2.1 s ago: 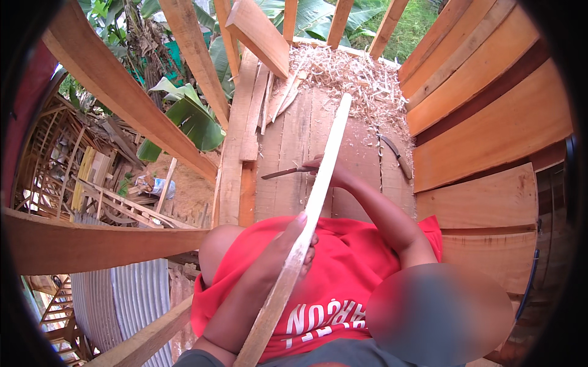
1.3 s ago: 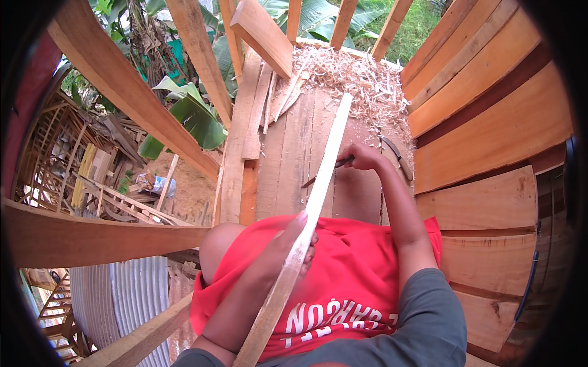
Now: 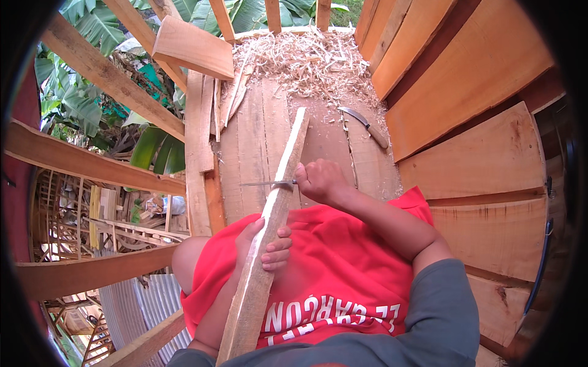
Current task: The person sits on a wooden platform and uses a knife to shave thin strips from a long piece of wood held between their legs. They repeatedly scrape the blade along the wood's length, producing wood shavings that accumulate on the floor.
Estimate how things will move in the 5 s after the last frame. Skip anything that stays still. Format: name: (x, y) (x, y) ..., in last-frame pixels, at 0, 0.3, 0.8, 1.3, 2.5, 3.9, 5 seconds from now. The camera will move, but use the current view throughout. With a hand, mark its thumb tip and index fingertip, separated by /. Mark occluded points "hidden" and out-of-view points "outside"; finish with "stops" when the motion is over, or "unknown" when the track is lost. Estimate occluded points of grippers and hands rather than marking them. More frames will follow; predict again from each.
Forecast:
straight-bladed knife with dark handle: (283, 183) (287, 167) (280, 166) (279, 177) (279, 168) (292, 147) (307, 137)
left hand: (257, 218)/(277, 233) (257, 219)/(276, 234) (253, 222)/(271, 238) (250, 219)/(267, 235) (257, 224)/(274, 242) (254, 234)/(272, 252) (267, 234)/(277, 252)
right hand: (298, 167)/(309, 181) (302, 161)/(313, 175) (301, 152)/(311, 169) (297, 153)/(306, 169) (293, 156)/(305, 172) (308, 138)/(319, 150) (317, 134)/(325, 147)

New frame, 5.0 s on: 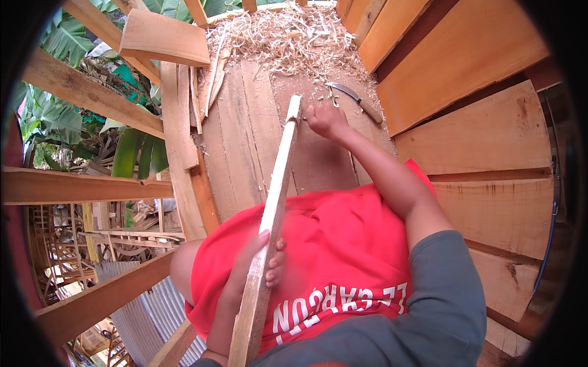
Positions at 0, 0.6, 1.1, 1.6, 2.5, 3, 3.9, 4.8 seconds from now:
long pale wooden stick: (270, 229) (258, 225) (258, 226) (264, 224) (264, 223) (257, 228) (259, 220) (272, 221)
straight-bladed knife with dark handle: (294, 118) (282, 119) (278, 125) (284, 124) (300, 85) (279, 109) (285, 105) (309, 87)
left hand: (265, 231)/(279, 249) (251, 235)/(268, 252) (253, 239)/(269, 256) (259, 243)/(274, 258) (257, 241)/(273, 256) (239, 242)/(262, 257) (243, 244)/(265, 258) (251, 247)/(272, 261)
right hand: (305, 114)/(314, 127) (297, 112)/(303, 124) (293, 111)/(302, 124) (294, 110)/(304, 121) (308, 88)/(315, 107) (293, 99)/(301, 117) (294, 99)/(301, 114) (322, 79)/(324, 99)

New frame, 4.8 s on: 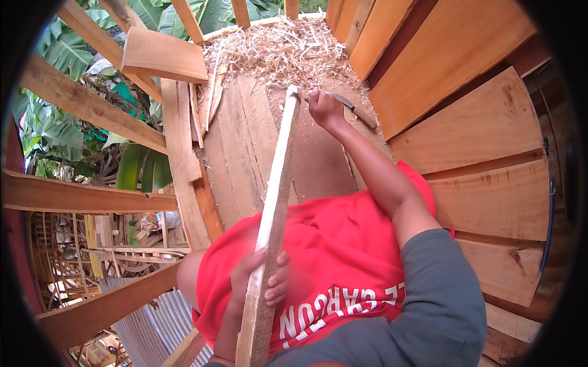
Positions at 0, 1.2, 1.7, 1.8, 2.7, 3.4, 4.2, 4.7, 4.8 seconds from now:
straight-bladed knife with dark handle: (301, 97) (281, 105) (280, 105) (287, 102) (308, 86) (306, 91) (304, 90) stops
left hand: (254, 251)/(276, 264) (245, 248)/(268, 263) (246, 248)/(269, 262) (249, 246)/(270, 261) (257, 251)/(276, 263) (267, 253)/(286, 264) stops
right hand: (313, 89)/(316, 108) (289, 110)/(296, 114) (289, 108)/(297, 116) (294, 104)/(301, 112) (313, 89)/(310, 96) (313, 93)/(307, 98) (308, 87)/(309, 100) (300, 91)/(308, 108) (300, 91)/(311, 109)

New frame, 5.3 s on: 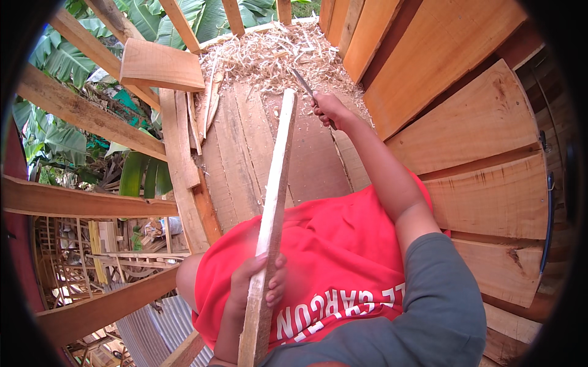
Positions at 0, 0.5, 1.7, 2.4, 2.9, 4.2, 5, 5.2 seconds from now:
long pale wooden stick: (271, 228) (273, 228) (280, 229) (276, 229) (282, 228) (258, 232) (253, 243) (255, 246)
straight-bladed knife with dark handle: (310, 92) (301, 91) (306, 91) (308, 101) (317, 94) (339, 62) (311, 40) (277, 122)
left hand: (261, 254)/(278, 265) (264, 256)/(280, 267) (269, 256)/(287, 267) (265, 258)/(284, 268) (273, 261)/(291, 269) (252, 252)/(269, 262) (251, 254)/(269, 261) (259, 250)/(270, 260)
right hand: (313, 92)/(315, 106) (304, 93)/(308, 107) (307, 90)/(319, 106) (304, 92)/(321, 107) (312, 83)/(329, 99) (332, 67)/(344, 82) (315, 51)/(316, 46) (291, 132)/(287, 124)

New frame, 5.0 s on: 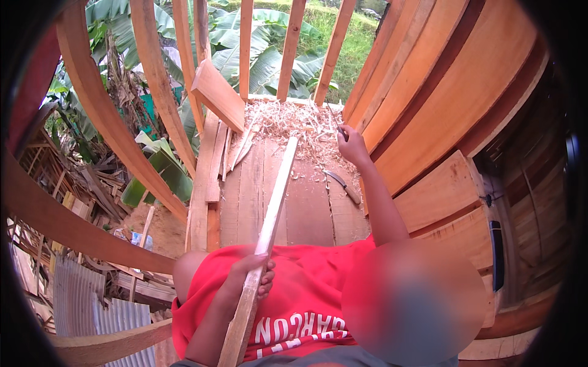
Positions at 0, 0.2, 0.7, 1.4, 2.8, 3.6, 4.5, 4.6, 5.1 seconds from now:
long pale wooden stick: (264, 248) (263, 252) (272, 254) (270, 254) (276, 256) (272, 253) stops
straight-bladed knife with dark handle: (338, 126) (297, 177) (280, 215) (276, 213) (301, 189) (293, 188) (304, 175) (292, 188) (300, 174)
left hand: (261, 254)/(270, 267) (266, 254)/(269, 268) (276, 253)/(275, 267) (274, 255)/(272, 270) (276, 260)/(274, 274) stops
right hand: (339, 134)/(340, 131) (305, 187)/(304, 181) (292, 205)/(301, 219) (293, 199)/(301, 209) (305, 184)/(313, 194) (304, 181)/(312, 193) (312, 173)/(315, 186) (307, 178)/(311, 190) (311, 175)/(315, 187)

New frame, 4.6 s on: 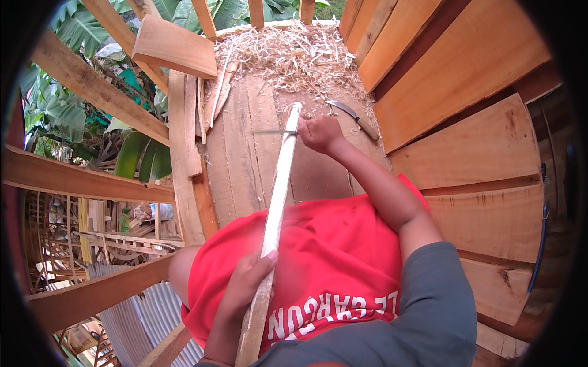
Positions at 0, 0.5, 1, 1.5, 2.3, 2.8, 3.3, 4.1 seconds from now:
long pale wooden stick: (272, 233) (274, 233) (280, 233) (273, 232) (275, 229) (264, 225) (247, 222) (246, 228)
straight-bladed knife with dark handle: (288, 132) (296, 112) (310, 108) (290, 137) (302, 109) (333, 103) (259, 164) (252, 194)
left hand: (275, 253)/(277, 268) (276, 254)/(279, 267) (278, 257)/(278, 272) (274, 257)/(276, 272) (275, 260)/(276, 273) (264, 257)/(270, 267) (230, 241)/(256, 264) (229, 234)/(255, 259)
right hand: (305, 116)/(314, 129) (310, 111)/(318, 124) (320, 100)/(326, 116) (309, 109)/(317, 124) (316, 104)/(321, 119) (336, 94)/(341, 111) (275, 169)/(288, 167) (263, 195)/(280, 189)

